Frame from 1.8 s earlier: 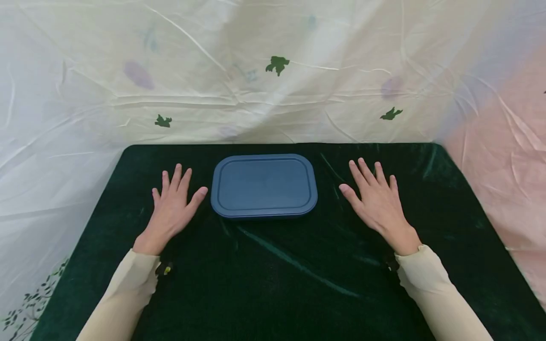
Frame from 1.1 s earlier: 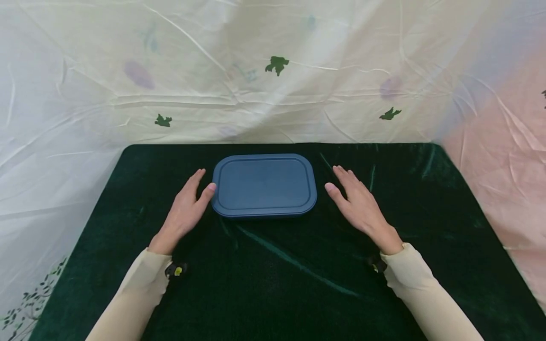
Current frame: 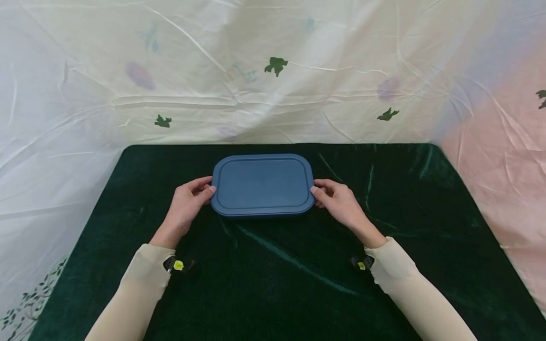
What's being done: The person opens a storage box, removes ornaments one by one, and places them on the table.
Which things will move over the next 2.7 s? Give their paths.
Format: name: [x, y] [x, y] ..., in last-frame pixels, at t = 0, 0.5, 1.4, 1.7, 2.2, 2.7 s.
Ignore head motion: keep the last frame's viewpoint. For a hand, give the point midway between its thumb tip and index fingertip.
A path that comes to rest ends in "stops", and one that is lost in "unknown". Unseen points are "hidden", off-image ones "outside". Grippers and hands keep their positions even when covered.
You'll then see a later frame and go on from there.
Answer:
blue plastic lid: [263, 185] [263, 184] [290, 175] [304, 175] [326, 175] [350, 176]
left hand: [214, 181] [214, 181] [238, 172] [251, 170] [273, 172] [296, 175]
right hand: [313, 185] [313, 184] [344, 178] [358, 178] [382, 178] [409, 179]

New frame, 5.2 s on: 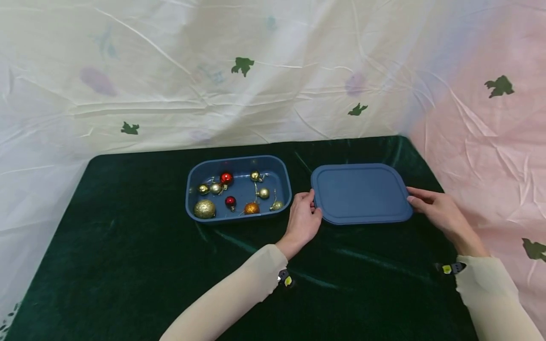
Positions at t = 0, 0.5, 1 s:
right hand: [408, 192] [402, 192] [398, 187]

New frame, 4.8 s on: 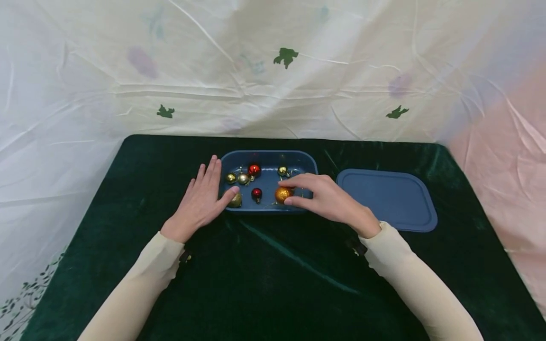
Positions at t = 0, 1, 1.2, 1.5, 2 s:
orange glitter ornament: [283, 194] [290, 231] [289, 239] stops
right hand: [284, 194] [290, 234] [288, 241] stops

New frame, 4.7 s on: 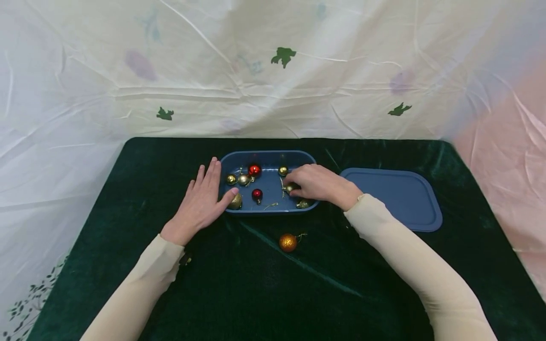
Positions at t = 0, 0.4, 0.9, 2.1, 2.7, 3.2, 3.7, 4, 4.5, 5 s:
small matte gold ornament: [290, 189] [288, 189] [298, 194] [315, 230] [313, 240] [309, 241] stops
right hand: [287, 192] [287, 191] [299, 198] [315, 233] [312, 242] [307, 243] unknown

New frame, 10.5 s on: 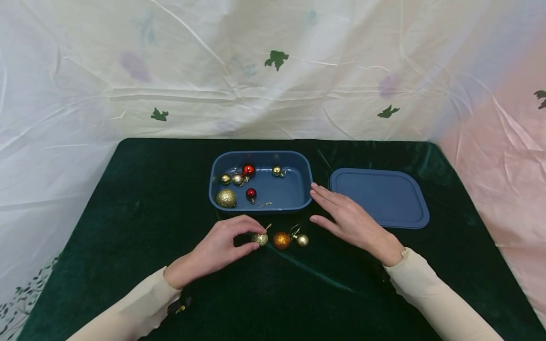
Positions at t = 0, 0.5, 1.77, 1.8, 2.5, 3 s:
left hand: [263, 240] [265, 245] [240, 216] [238, 212] [228, 169] [230, 167]

